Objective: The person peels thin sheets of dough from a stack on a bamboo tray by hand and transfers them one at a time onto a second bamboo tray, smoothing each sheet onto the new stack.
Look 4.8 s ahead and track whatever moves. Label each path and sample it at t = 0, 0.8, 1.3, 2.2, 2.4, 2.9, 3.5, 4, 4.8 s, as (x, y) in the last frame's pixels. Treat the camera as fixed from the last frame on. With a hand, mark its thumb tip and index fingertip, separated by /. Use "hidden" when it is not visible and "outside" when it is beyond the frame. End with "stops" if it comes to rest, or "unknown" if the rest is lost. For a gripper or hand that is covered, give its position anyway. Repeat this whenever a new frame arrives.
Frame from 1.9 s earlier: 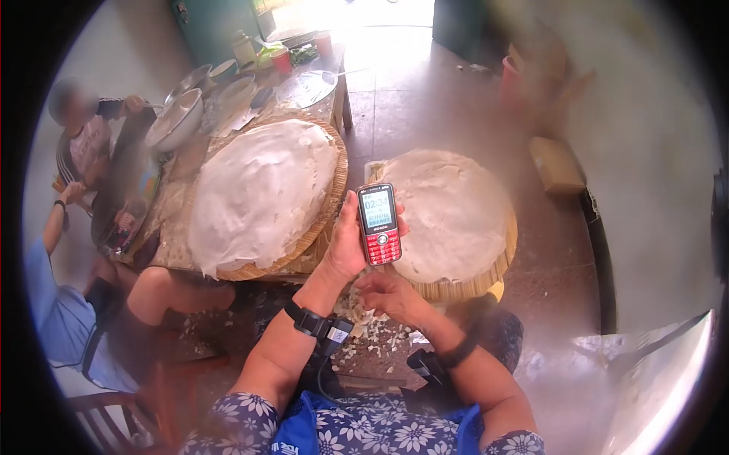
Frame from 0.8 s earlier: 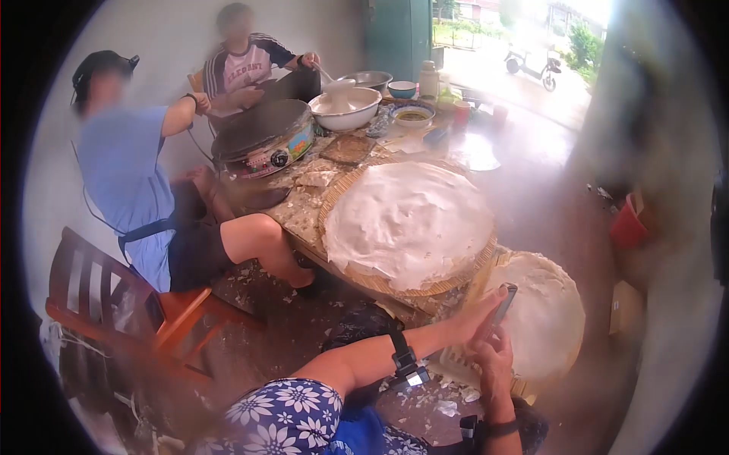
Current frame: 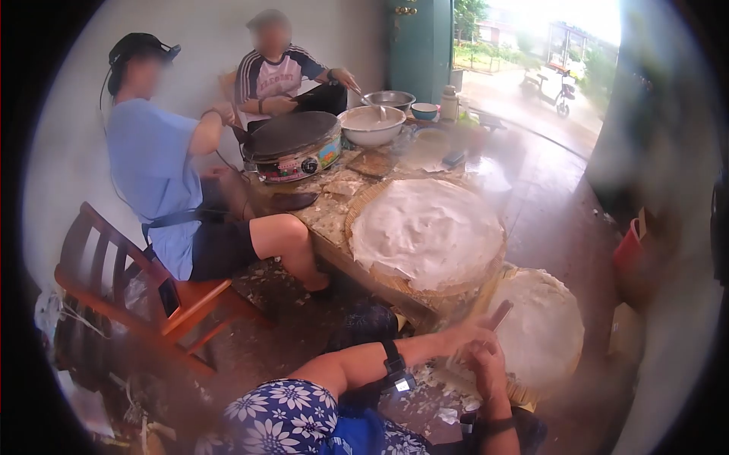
red keypad mobile phone: (497, 317) (400, 327) hidden hidden hidden hidden (438, 320) stops
left hand: (497, 335)/(500, 328) (399, 340)/(389, 340) (405, 330)/(400, 332) (406, 338)/(401, 339) (405, 340)/(400, 340) (403, 342)/(398, 342) (401, 354)/(398, 350) (458, 359)/(458, 360) (500, 347)/(497, 351)
right hand: (476, 346)/(477, 337) (468, 370)/(469, 359) (466, 368)/(468, 357) (468, 359)/(469, 354) (466, 359)/(468, 353) (465, 359)/(466, 354) (458, 370)/(462, 361) (468, 391)/(465, 392) (471, 386)/(469, 387)

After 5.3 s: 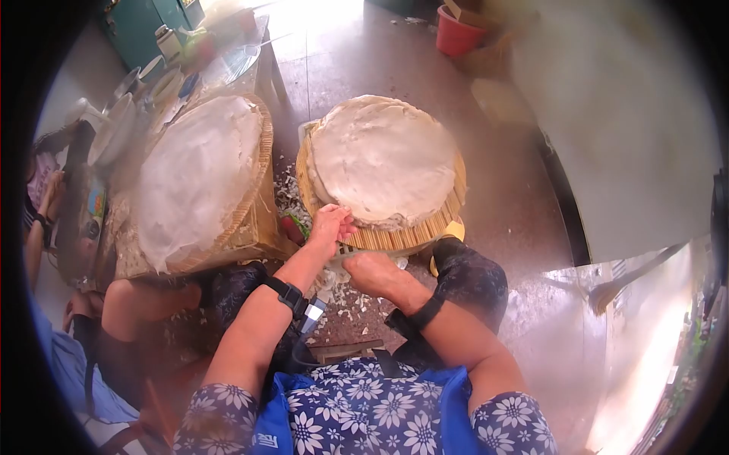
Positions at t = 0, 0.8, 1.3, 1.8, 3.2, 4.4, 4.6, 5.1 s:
thin wrinkled white dough sheet: (197, 176) (197, 176) (197, 176) (197, 176) (198, 177) (199, 171) (191, 163) (225, 146)
left hand: (349, 207)/(348, 212) (344, 223)/(350, 206) (341, 225)/(346, 210) (320, 204)/(325, 193) (133, 235)/(132, 226) (133, 219)/(138, 210) (131, 211)/(136, 200) (166, 206)/(169, 196)
right hand: (357, 274)/(357, 274) (354, 275)/(355, 269) (381, 226)/(386, 215) (372, 226)/(373, 213) (202, 226)/(214, 201) (209, 165)/(207, 163) (172, 128)/(171, 122) (239, 137)/(233, 129)

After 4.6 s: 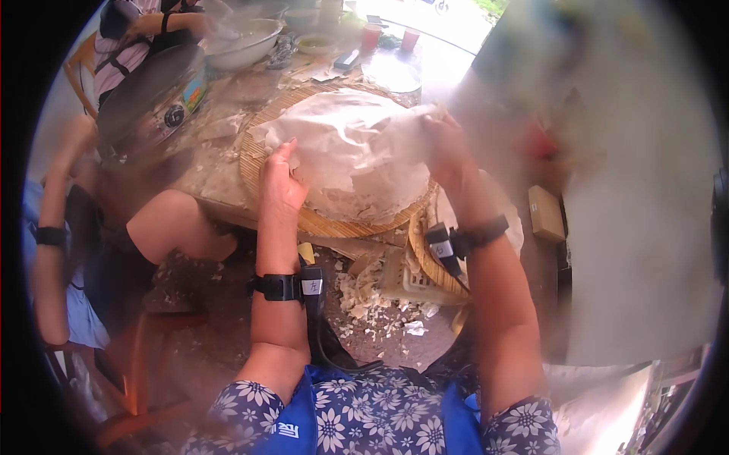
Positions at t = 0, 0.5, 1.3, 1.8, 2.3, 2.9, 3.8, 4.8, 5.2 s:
thin wrinkled white dough sheet: (350, 139) (384, 146) (505, 203) (472, 223) (476, 221) (481, 222) (480, 223) (472, 224) (471, 223)
left hand: (293, 140)/(298, 134) (339, 165)/(340, 158) (490, 200)/(493, 193) (446, 227)/(446, 224) (445, 231)/(442, 228) (461, 259)/(476, 239) (473, 268)/(486, 259) (449, 219)/(446, 197) (436, 204)/(430, 186)
right hand: (427, 120)/(421, 112) (457, 167)/(452, 157) (559, 232)/(557, 220) (512, 262)/(510, 257) (517, 262)/(516, 258) (516, 259)/(515, 257) (518, 262)/(519, 262) (514, 225)/(518, 219) (513, 215)/(515, 211)

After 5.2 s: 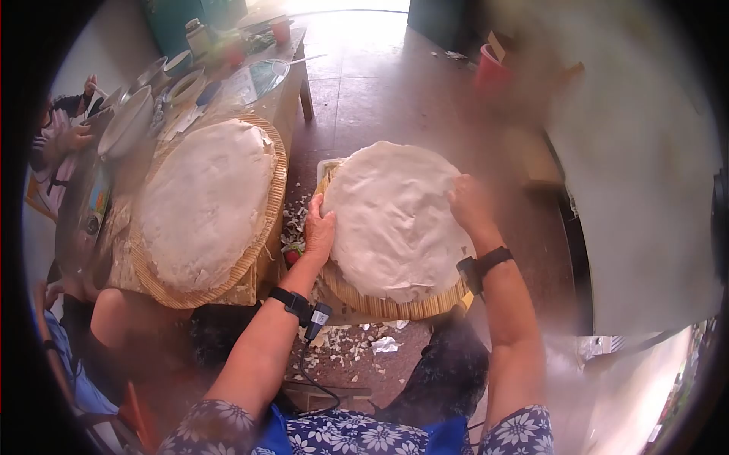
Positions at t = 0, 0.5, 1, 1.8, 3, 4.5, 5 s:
left hand: (332, 214)/(321, 194) (334, 216)/(322, 195) (325, 216)/(318, 200) (352, 283)/(346, 281) (355, 294)/(353, 294) (123, 258)/(123, 251) (130, 256)/(136, 246)
right hand: (449, 193)/(454, 184) (380, 166)/(386, 156) (452, 204)/(455, 189) (470, 274)/(470, 271) (476, 266)/(473, 266) (245, 181)/(254, 174) (248, 170)/(260, 161)

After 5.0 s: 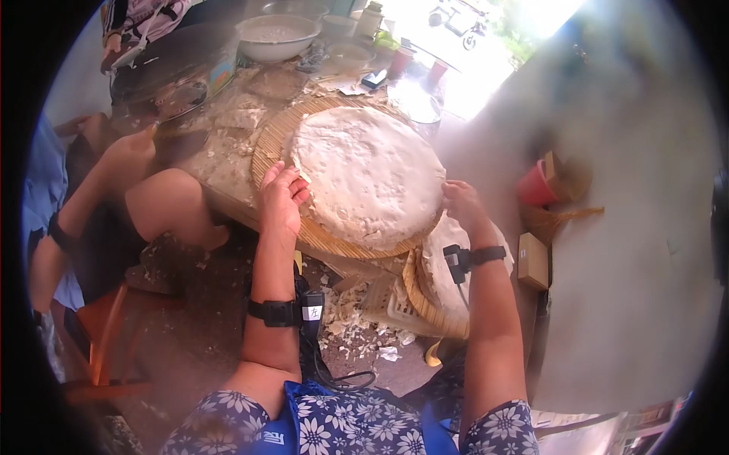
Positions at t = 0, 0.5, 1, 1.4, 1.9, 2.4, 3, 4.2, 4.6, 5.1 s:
round dimpled white dough sheet: (368, 175) (369, 175) (369, 174) (411, 158) (516, 232) (479, 263) (477, 269) (476, 266) (470, 264) (460, 261)
left hand: (293, 168)/(286, 162) (293, 168)/(285, 161) (292, 167)/(278, 161) (296, 162)/(289, 154) (459, 298)/(461, 292) (444, 284)/(442, 279) (444, 282)/(441, 282) (441, 282)/(422, 266) (445, 309)/(444, 300) (445, 313)/(446, 304)
right hand: (445, 185)/(444, 182) (446, 169)/(444, 167) (445, 151)/(440, 150) (498, 144)/(492, 143) (543, 279)/(544, 268) (493, 302)/(491, 295) (483, 311)/(478, 310) (497, 294)/(503, 290) (506, 269)/(511, 265) (498, 266)/(502, 263)

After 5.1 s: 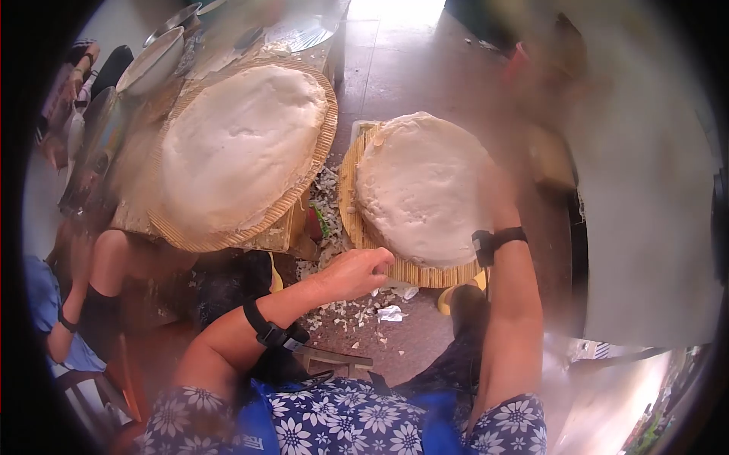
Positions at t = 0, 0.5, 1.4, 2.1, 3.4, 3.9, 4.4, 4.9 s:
round dimpled white dough sheet: (424, 188) (408, 193) (408, 193) (408, 193) (408, 193) (408, 193) hidden hidden
round smooth white dough sheet: (241, 146) (241, 146) (241, 146) (242, 140) (196, 152) (276, 79) (432, 187) (434, 191)
left hand: (382, 278)/(387, 262) (360, 271)/(367, 253) (328, 274)/(335, 261) (316, 267)/(333, 256) (284, 231)/(295, 191) (304, 236)/(319, 192) (383, 221)/(383, 212) (378, 219)/(379, 213)
right hand: (481, 180)/(487, 174) (408, 248)/(408, 236) (295, 134)/(303, 127) (303, 114)/(311, 110) (208, 95)/(208, 74) (472, 35)/outside (474, 238)/(480, 222) (479, 252)/(475, 248)

